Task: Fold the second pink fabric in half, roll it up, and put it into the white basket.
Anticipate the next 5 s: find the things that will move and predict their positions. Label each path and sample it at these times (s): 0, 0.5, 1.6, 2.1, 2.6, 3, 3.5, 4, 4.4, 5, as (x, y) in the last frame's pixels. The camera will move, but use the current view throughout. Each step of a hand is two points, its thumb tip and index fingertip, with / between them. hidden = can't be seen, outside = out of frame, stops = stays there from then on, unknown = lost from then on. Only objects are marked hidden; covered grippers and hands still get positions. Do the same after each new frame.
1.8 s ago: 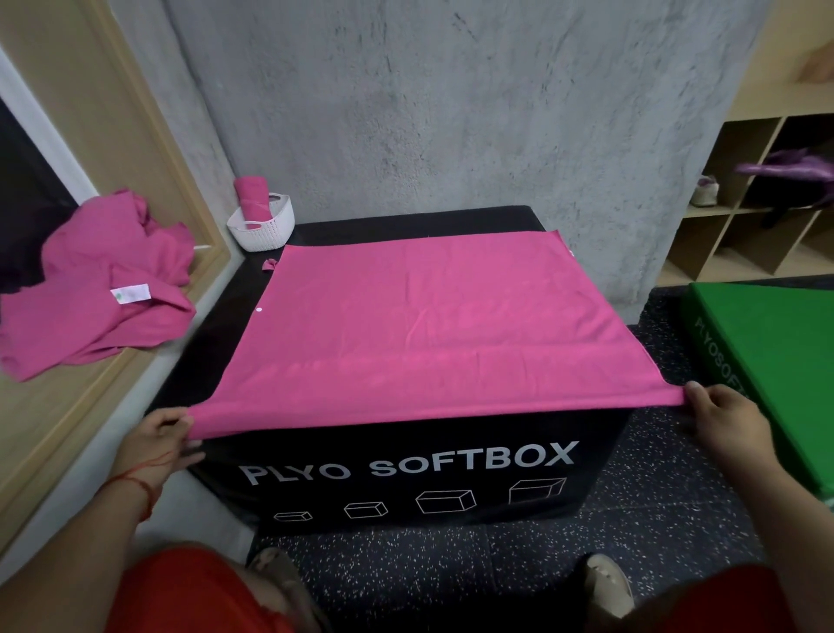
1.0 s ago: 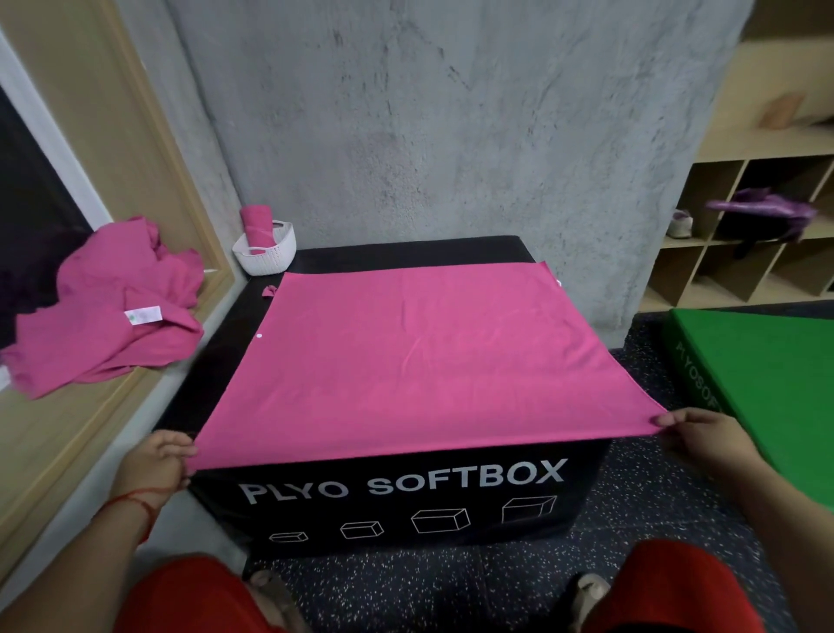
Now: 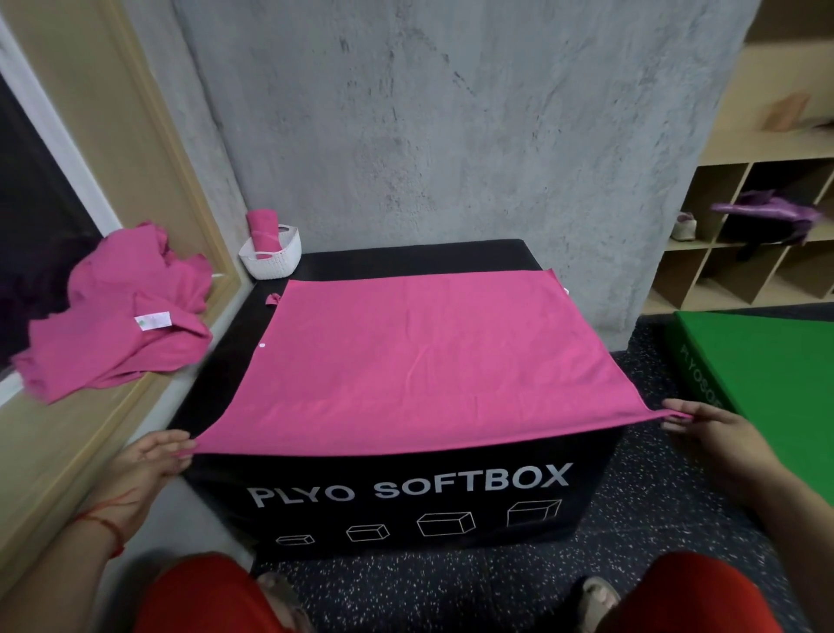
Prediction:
pink cloth with white tag: (422, 358) (419, 340) (417, 316) (419, 326) (421, 335) (424, 359) (427, 394) (421, 395) (420, 390) (418, 386)
left hand: (175, 473)/(186, 448) (190, 410)/(193, 412) (284, 266)/(286, 272) (297, 289)/(289, 288) (292, 298)/(283, 298) (280, 322)/(274, 328) (264, 360)/(260, 367) (263, 342)/(262, 350) (259, 328)/(264, 334) (262, 324)/(264, 332)
right hand: (681, 433)/(666, 414) (666, 381)/(658, 380) (554, 248)/(552, 251) (528, 272)/(535, 262) (524, 285)/(528, 282) (537, 309)/(542, 307) (552, 338)/(559, 332) (549, 333)/(551, 324) (559, 321)/(564, 322) (574, 306)/(579, 311)

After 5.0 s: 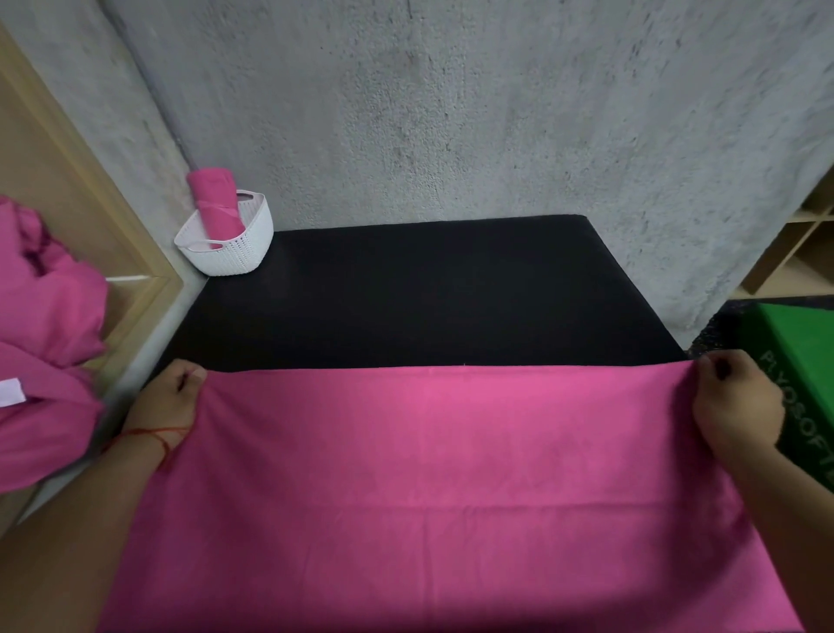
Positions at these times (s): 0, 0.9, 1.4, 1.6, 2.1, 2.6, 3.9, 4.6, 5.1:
pink cloth with white tag: (446, 496) (444, 484) (446, 483) (446, 484) (449, 482) (450, 478) (446, 480) (467, 464) hidden
left hand: (198, 372)/(204, 383) (207, 366)/(208, 375) (365, 365)/(367, 364) (430, 366)/(429, 366) (435, 362)/(432, 368) (358, 360)/(357, 353) (344, 379)/(313, 381) (217, 323)/(171, 353) (382, 126)/(217, 221)
right hand: (709, 364)/(711, 368) (704, 363)/(710, 371) (702, 363)/(703, 374) (706, 368)/(706, 372) (720, 372)/(713, 369) (706, 363)/(711, 358) (580, 371)/(616, 376) (721, 303)/(762, 338) (647, 196)/(763, 264)

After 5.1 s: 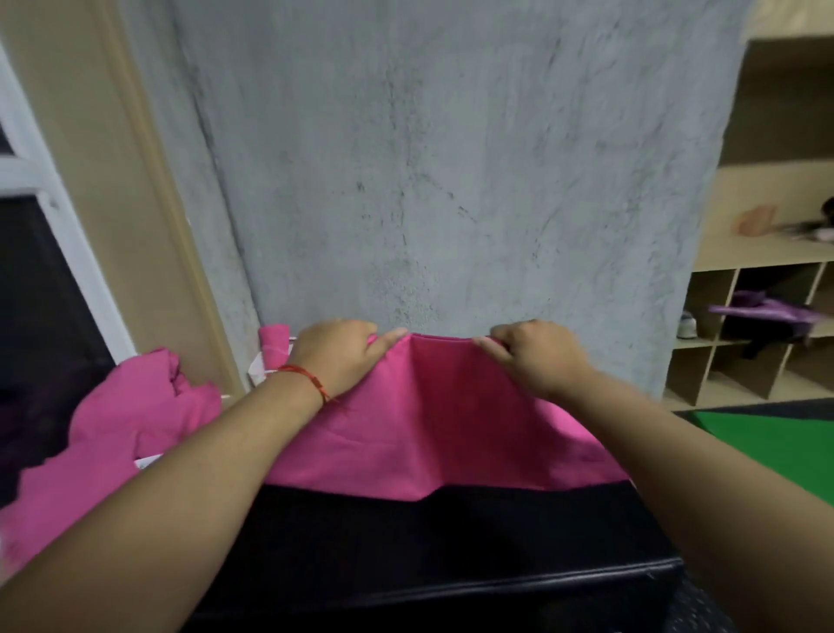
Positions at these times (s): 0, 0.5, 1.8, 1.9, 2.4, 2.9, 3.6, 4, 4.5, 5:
pink cloth with white tag: (437, 418) (401, 471) (419, 477) stops
left hand: (403, 329)/(356, 352) (158, 349)/(151, 375) (295, 407)/(276, 424) (298, 416)/(284, 425) (411, 445)/(408, 427) (283, 451)/(274, 435) (374, 479)/(365, 455) (277, 497)/(256, 482) (305, 536)/(299, 515) (232, 551)/(220, 527)
right hand: (475, 341)/(512, 359) (652, 327)/(677, 369) (538, 385)/(560, 398) (530, 388)/(552, 396) (426, 443)/(423, 427) (531, 424)/(547, 409) (461, 468)/(465, 443) (531, 457)/(550, 444) (520, 514)/(519, 483) (586, 509)/(596, 483)

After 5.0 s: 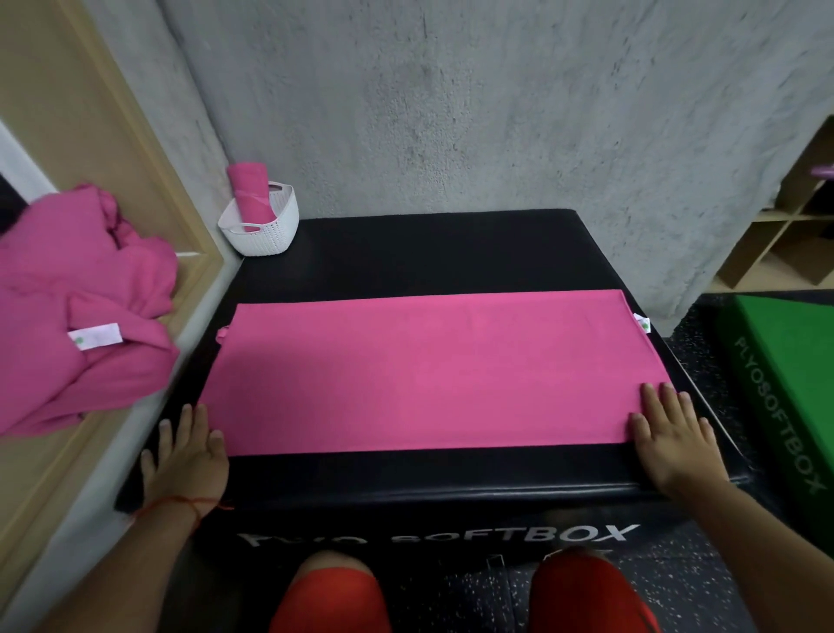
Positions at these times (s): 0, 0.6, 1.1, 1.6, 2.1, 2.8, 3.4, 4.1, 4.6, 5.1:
pink cloth with white tag: (433, 371) (433, 371) (433, 371) (436, 369) (440, 366) (449, 397) (459, 376) (451, 363) stops
left hand: (213, 435)/(197, 408) (419, 464)/(422, 439) (434, 441)/(425, 435) (451, 438)/(448, 433) (382, 433)/(374, 431) (295, 476)/(297, 472) (247, 389)/(234, 396) (293, 320)/(275, 336) (263, 324)/(269, 329) (263, 326)/(267, 329)
right hand: (636, 414)/(651, 384) (629, 413)/(643, 385) (470, 457)/(459, 433) (469, 434)/(468, 431) (557, 437)/(538, 416) (620, 462)/(607, 451) (672, 407)/(651, 379) (585, 326)/(581, 322) (586, 324)/(582, 320) (587, 318)/(584, 317)

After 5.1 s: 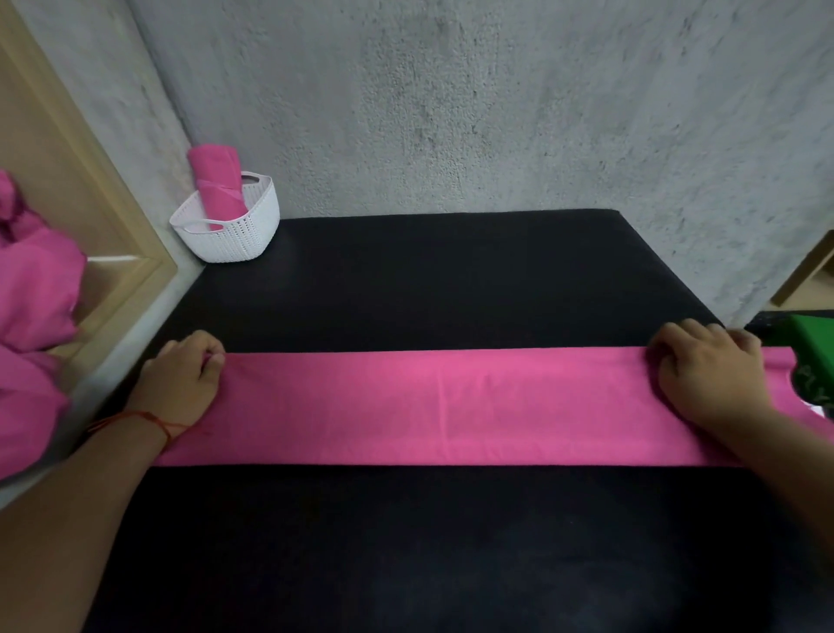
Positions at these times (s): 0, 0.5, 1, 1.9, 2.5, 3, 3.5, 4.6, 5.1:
pink cloth with white tag: (469, 406) (463, 408) (466, 406) (463, 407) (463, 407) (463, 407) (463, 407) (540, 402) (550, 402)
left hand: (216, 357)/(221, 362) (194, 362)/(202, 359) (477, 352)/(466, 359) (513, 363)/(516, 341) (309, 381)/(311, 349) (306, 387)/(295, 347) (206, 380)/(186, 354) (471, 383)/(453, 370) (371, 384)/(329, 375)
right hand: (675, 353)/(664, 350) (677, 361)/(657, 350) (674, 358)/(655, 351) (567, 372)/(557, 355) (693, 390)/(694, 349) (431, 421)/(438, 367) (432, 424)/(442, 368) (570, 418)/(563, 384) (591, 428)/(588, 388)

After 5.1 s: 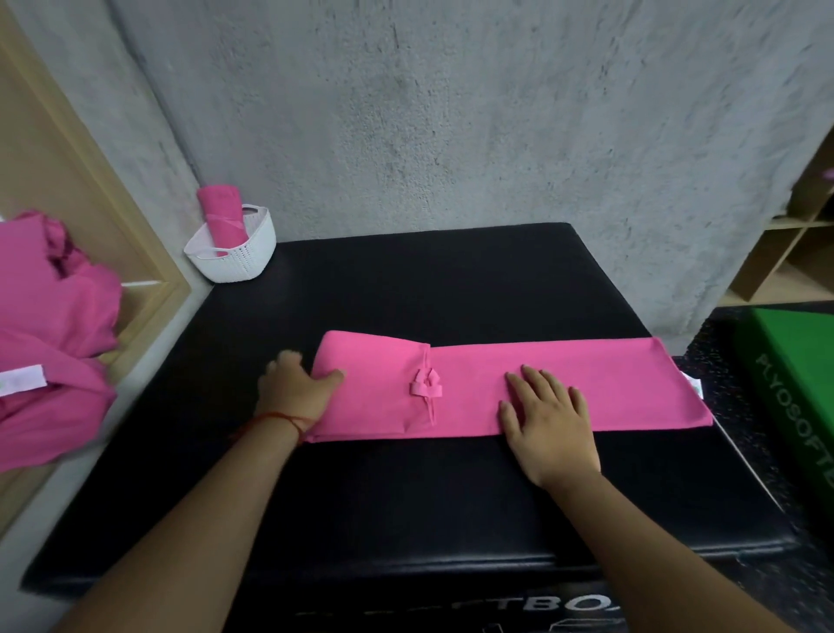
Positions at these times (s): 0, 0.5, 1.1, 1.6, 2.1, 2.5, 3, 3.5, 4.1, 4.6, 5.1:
pink cloth with white tag: (498, 388) (490, 371) (492, 351) (458, 377) (394, 402) (388, 409) stops
left hand: (342, 374)/(311, 368) (344, 278)/(337, 262) (457, 359)/(439, 382) (408, 367)/(393, 382) (361, 473)/(346, 459) (345, 556)/(369, 540) (367, 565)/(359, 550) (354, 551)/(354, 538) (351, 537)/(356, 530) (338, 525)/(363, 530) (360, 537)/(361, 526)
right hand: (509, 400)/(514, 371) (520, 409)/(525, 374) (569, 375)/(590, 355) (538, 424)/(546, 431) (452, 506)/(445, 457) (457, 517)/(423, 502) (434, 575)/(418, 529) (444, 547)/(431, 520) (446, 537)/(428, 520) (453, 524)/(445, 521) (433, 548)/(421, 526)

